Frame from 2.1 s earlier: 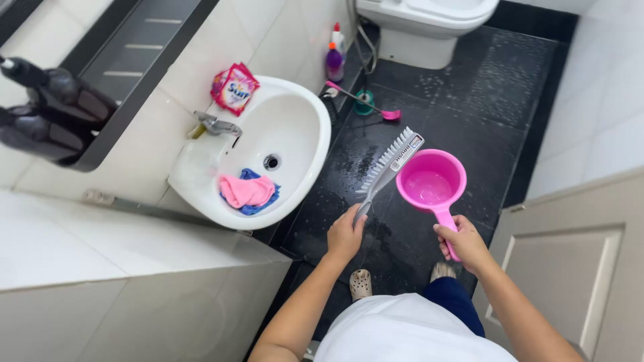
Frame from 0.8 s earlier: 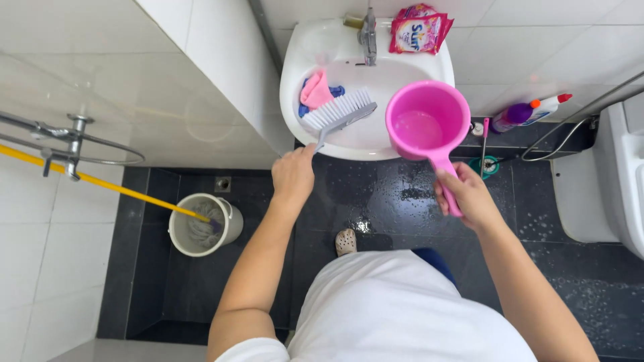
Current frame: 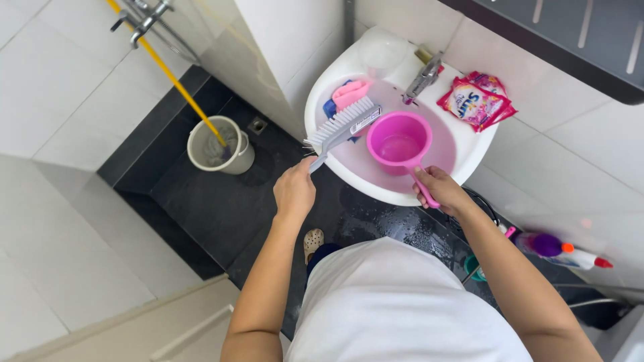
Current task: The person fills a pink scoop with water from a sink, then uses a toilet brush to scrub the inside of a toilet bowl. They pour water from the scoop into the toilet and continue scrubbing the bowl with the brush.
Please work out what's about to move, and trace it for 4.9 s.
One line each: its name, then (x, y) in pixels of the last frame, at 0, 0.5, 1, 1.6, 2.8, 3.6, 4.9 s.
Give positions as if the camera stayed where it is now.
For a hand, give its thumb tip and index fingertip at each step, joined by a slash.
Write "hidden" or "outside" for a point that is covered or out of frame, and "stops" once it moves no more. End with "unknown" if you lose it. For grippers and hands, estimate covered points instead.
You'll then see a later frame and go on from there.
pink plastic scoop: (401, 144) (390, 134) (385, 130) (376, 124) (380, 157) (377, 139) (384, 140)
grey scrub brush with white bristles: (339, 133) (339, 132) (339, 112) (348, 101) (337, 113) stops
left hand: (307, 172)/(314, 158) (309, 183)/(311, 167) (297, 121)/(303, 114) (321, 84)/(328, 75) (394, 123)/(399, 126) (370, 133)/(378, 121) (369, 136)/(381, 116)
right hand: (417, 167)/(417, 179) (407, 160)/(409, 168) (409, 165)/(407, 151) (399, 148)/(399, 141) (400, 135)/(398, 135) (386, 128)/(385, 127) (390, 117)/(386, 120)

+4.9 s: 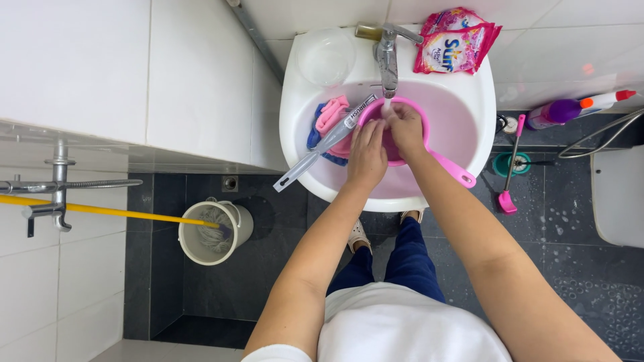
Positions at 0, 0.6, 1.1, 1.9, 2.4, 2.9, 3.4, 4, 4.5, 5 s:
pink plastic scoop: (394, 139) (401, 131) (402, 128) (394, 133) (402, 140) (392, 134) stops
left hand: (380, 147)/(382, 121) (376, 143)/(382, 118) (378, 145)/(384, 117) (378, 144)/(385, 131) (384, 151)/(393, 139) (386, 154)/(390, 150) (395, 130)/(393, 133) (381, 123)/(381, 126) (400, 112)/(401, 115) (389, 115)/(393, 117)
right hand: (383, 109)/(381, 114) (379, 134)/(381, 133) (376, 147)/(374, 141) (424, 135)/(422, 116) (429, 144)/(423, 129) (424, 138)/(421, 126) (422, 132)/(419, 122) (419, 129)/(416, 119) stops

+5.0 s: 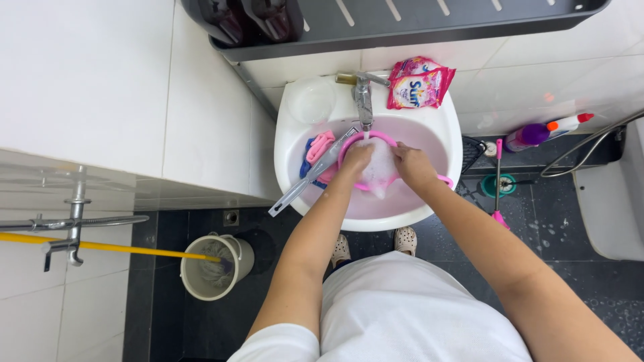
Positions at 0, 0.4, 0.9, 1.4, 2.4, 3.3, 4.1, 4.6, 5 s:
chrome faucet lever: (375, 78) (375, 78) (375, 78) (375, 78) (375, 78) (375, 78) (375, 78) (377, 88) (365, 89)
left hand: (373, 147)/(377, 149) (352, 173)/(360, 161) (349, 171)/(357, 151) (351, 168)/(357, 150) (352, 168)/(357, 150) (356, 155)/(358, 140) (373, 139)/(376, 137) (366, 145)/(370, 144) (355, 156)/(354, 146)
right hand: (396, 155)/(392, 149) (388, 167)/(379, 159) (373, 173)/(375, 171) (363, 167)/(367, 167) (375, 155)/(370, 150) (378, 137)/(374, 133) (393, 131)/(388, 127) (394, 117)/(395, 88) (380, 122)/(373, 111)

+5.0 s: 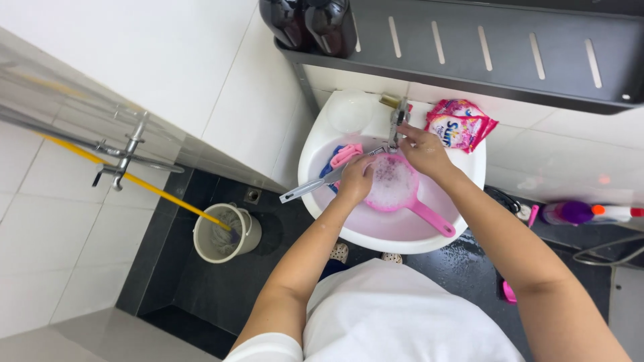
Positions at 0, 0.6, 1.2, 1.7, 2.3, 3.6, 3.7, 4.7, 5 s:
pink plastic scoop: (390, 184) (386, 179) (388, 182) (390, 182) (374, 176) (384, 176) (387, 178) (384, 177) (368, 172)
left hand: (371, 167)/(374, 158) (351, 174)/(353, 160) (354, 172)/(357, 158) (352, 170)/(357, 157) (351, 171)/(356, 157) (351, 164)/(355, 154) (351, 165)/(355, 153) (350, 164)/(355, 156) (347, 167)/(352, 159)
right hand: (402, 142)/(399, 129) (381, 182)/(385, 184) (385, 190)/(386, 195) (388, 199)/(392, 201) (380, 162)/(382, 160) (378, 186)/(383, 183) (384, 185)/(384, 180) (385, 183)/(383, 180) (389, 164)/(388, 161)

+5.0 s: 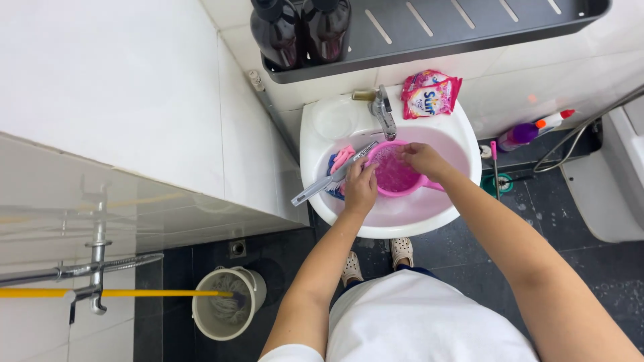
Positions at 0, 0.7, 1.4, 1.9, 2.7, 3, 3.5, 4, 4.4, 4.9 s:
pink plastic scoop: (396, 170) (393, 172) (401, 165) (400, 168) (398, 168) (395, 167) (446, 171) (584, 260) (628, 317) (622, 279)
left hand: (373, 173)/(376, 164) (375, 173)/(379, 165) (386, 165)/(388, 155) (385, 169)/(388, 158) (399, 195)/(398, 191) (378, 190)/(385, 187) (416, 192)/(428, 191) (548, 273)/(561, 275) (590, 319)/(601, 322) (587, 278)/(597, 281)
right hand: (402, 155)/(398, 153) (391, 169)/(388, 166) (390, 185)/(390, 185) (392, 185)/(391, 185) (415, 181)/(421, 182) (411, 192)/(420, 185) (468, 212)/(460, 197) (595, 303)/(575, 299) (616, 354)/outside (595, 319)/(598, 320)

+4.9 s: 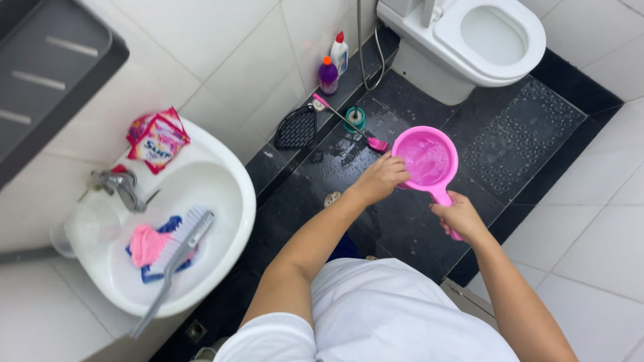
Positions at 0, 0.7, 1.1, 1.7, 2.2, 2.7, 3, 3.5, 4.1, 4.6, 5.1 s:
pink plastic scoop: (426, 161) (434, 123) (455, 112) (457, 111) (430, 113) (418, 121) (411, 129) (412, 135) (450, 118) (508, 87) (524, 61)
toilet brush with black handle: (355, 115) (355, 115) (355, 115) (355, 115) (355, 115) (355, 115) (355, 115) (365, 113) (392, 101) (454, 45) (465, 31)
left hand: (401, 181)/(409, 178) (373, 95)/(377, 92) (420, 86)/(422, 81) (427, 92)/(426, 82) (395, 98)/(393, 90) (377, 109)/(373, 109) (370, 102)/(366, 108) (365, 115)/(364, 115) (393, 126)/(393, 122) (438, 81)/(440, 79) (447, 56)/(449, 61)
right hand: (430, 206)/(434, 205) (427, 164)/(431, 161) (461, 149)/(461, 146) (473, 145)/(471, 142) (445, 145)/(444, 141) (420, 148)/(421, 147) (407, 153)/(409, 150) (408, 157)/(409, 154) (447, 146)/(446, 145) (502, 120)/(503, 118) (518, 92)/(518, 92)

